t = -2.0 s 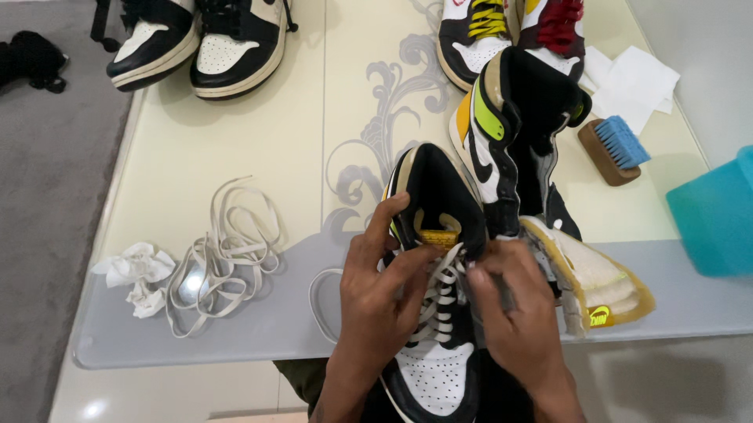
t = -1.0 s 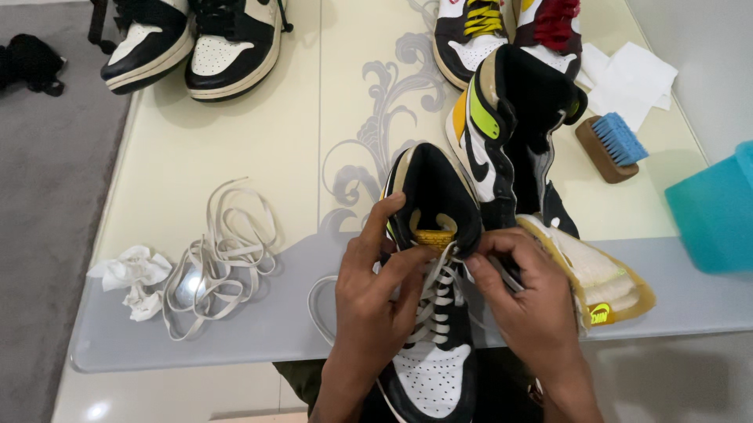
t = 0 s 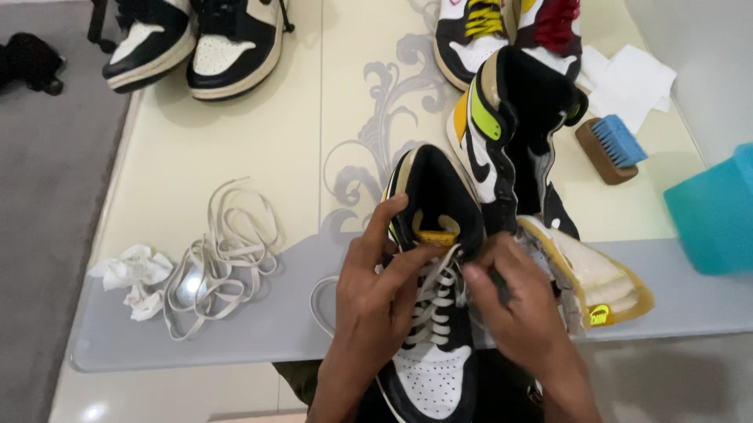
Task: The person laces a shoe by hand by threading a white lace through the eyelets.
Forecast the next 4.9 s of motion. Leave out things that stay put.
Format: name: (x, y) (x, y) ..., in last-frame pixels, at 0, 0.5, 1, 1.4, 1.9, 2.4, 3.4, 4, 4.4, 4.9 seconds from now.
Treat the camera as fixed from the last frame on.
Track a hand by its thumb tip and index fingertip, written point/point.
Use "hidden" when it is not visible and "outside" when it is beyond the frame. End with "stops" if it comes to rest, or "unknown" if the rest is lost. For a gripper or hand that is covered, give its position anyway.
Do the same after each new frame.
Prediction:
left hand: (405, 261)/(438, 246) (391, 267)/(437, 241) (416, 264)/(437, 233) (415, 263)/(439, 234) (418, 262)/(441, 235) (421, 261)/(442, 234) (426, 263)/(445, 233) (427, 263)/(445, 234) (432, 260)/(446, 236) (454, 275)/(449, 237)
right hand: (468, 268)/(476, 284) (479, 260)/(497, 234) (475, 281)/(477, 290) (477, 272)/(488, 258) (487, 254)/(480, 267) (476, 295)/(464, 305) (491, 278)/(488, 270) (470, 304)/(475, 320) (483, 263)/(489, 249) (472, 284)/(466, 290)

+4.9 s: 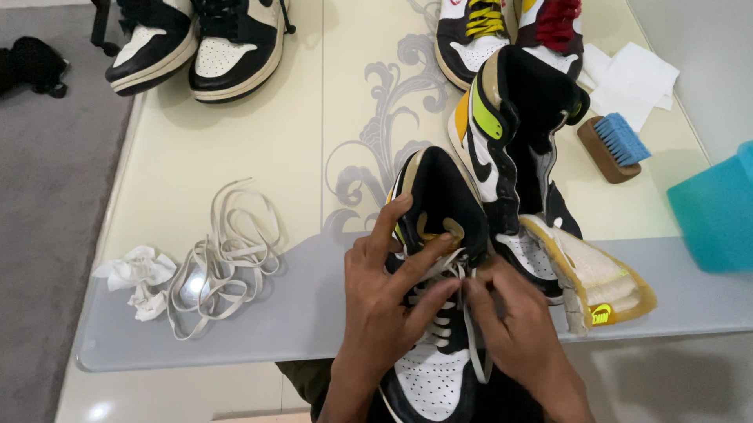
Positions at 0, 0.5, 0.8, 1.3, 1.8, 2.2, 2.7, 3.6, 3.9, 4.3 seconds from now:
left hand: (455, 275)/(450, 237) (437, 265)/(444, 257) (447, 264)/(443, 259) (438, 261)/(441, 252) (446, 263)/(443, 255) (438, 262)/(442, 253) stops
right hand: (474, 284)/(468, 290) (482, 268)/(491, 256) (477, 282)/(475, 297) (484, 278)/(488, 271) (480, 300)/(472, 292) (497, 275)/(496, 265) (518, 258)/(517, 263) (543, 277)/(527, 291) (511, 271)/(511, 274) (487, 253)/(487, 246)

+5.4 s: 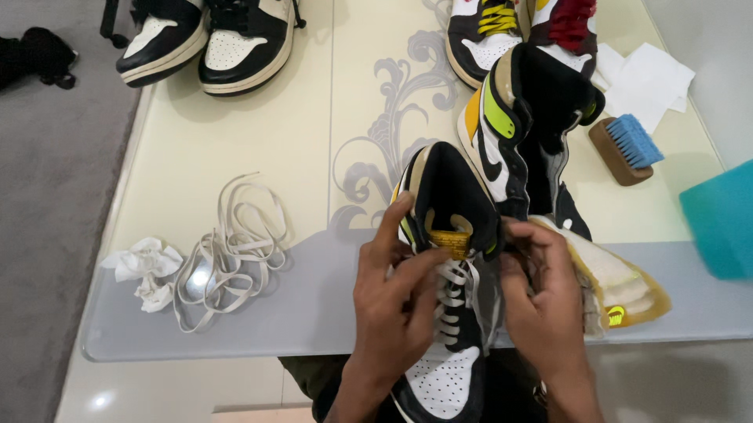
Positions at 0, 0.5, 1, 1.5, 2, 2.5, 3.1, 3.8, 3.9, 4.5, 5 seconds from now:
white flat shoelace: (454, 297) (442, 295) (437, 293) (443, 296) (448, 295) (441, 297) stops
left hand: (426, 269)/(449, 250) (410, 259)/(411, 243) (410, 248)/(415, 255) (415, 254)/(412, 259) (420, 255)/(413, 243) (408, 268)/(406, 279) (410, 259)/(413, 263) (409, 253)/(408, 250) (412, 269)/(408, 273) (408, 256)/(407, 251) (385, 261)/(378, 252)
right hand: (507, 258)/(512, 228) (469, 277)/(469, 266) (470, 266)/(482, 216) (468, 284)/(484, 216) (507, 285)/(496, 217) (500, 284)/(493, 216) (501, 284)/(495, 215) (494, 282)/(493, 218) stops

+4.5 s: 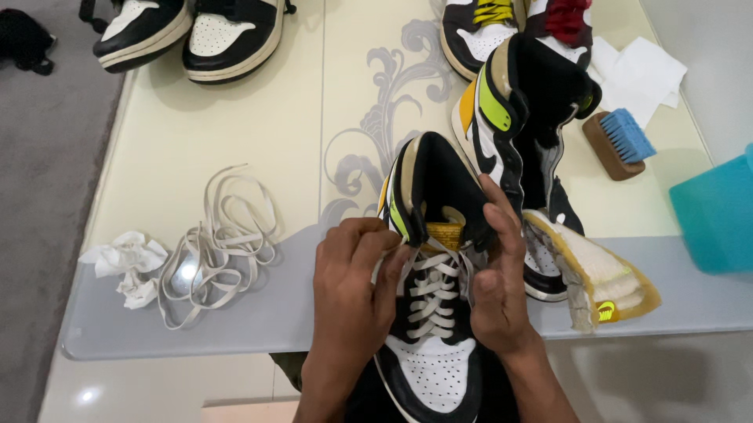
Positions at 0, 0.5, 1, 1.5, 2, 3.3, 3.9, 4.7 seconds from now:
left hand: (401, 250)/(399, 245) (377, 255)/(369, 246) (392, 296)/(386, 297) (406, 250)/(403, 247) (372, 267)/(364, 268) (399, 255)/(394, 244) (382, 266)/(372, 257) (383, 258)/(380, 250)
right hand: (487, 274)/(484, 208) (487, 276)/(487, 208) (488, 276)/(488, 208) (486, 275)/(487, 208) (485, 275)/(484, 208) (505, 288)/(486, 211) (500, 286)/(488, 212) (495, 281)/(487, 210)

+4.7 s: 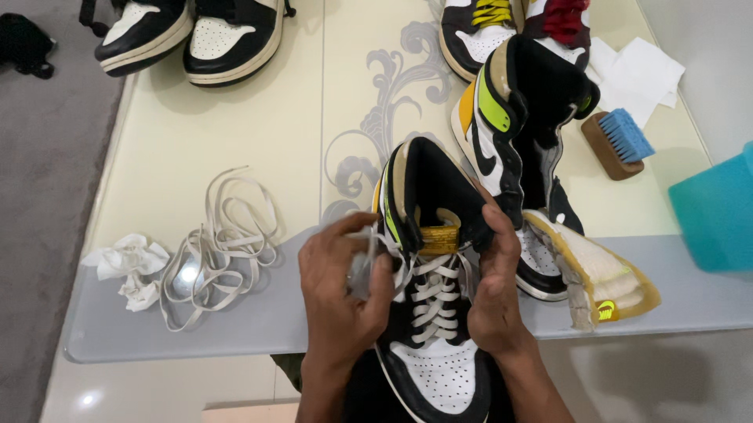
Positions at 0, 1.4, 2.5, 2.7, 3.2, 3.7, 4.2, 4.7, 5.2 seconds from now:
left hand: (383, 258)/(380, 250) (406, 274)/(391, 263) (376, 247)/(378, 248) (382, 255)/(397, 255) (406, 268)/(401, 253) (405, 266)/(398, 258) stops
right hand: (495, 280)/(486, 210) (481, 253)/(493, 213) (494, 240)/(505, 206) (479, 262)/(545, 211) (469, 259)/(483, 217) (467, 261)/(469, 256) (468, 264)/(474, 263) (477, 259)/(477, 253) (490, 260)/(487, 261)

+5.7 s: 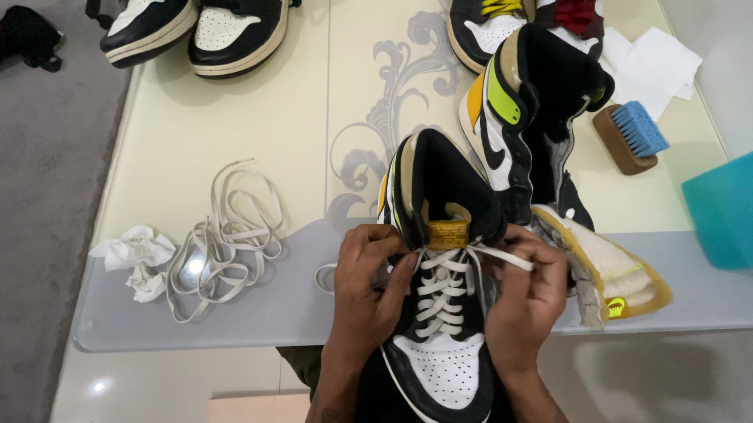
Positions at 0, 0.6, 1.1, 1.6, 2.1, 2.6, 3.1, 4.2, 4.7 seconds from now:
right hand: (516, 255)/(515, 252) (519, 257)/(511, 257) (487, 257)/(497, 250) (482, 254)/(487, 256) (476, 262)/(484, 256) (488, 265)/(497, 242) (492, 263)/(501, 238) (481, 265)/(500, 248) (484, 257)/(486, 257)

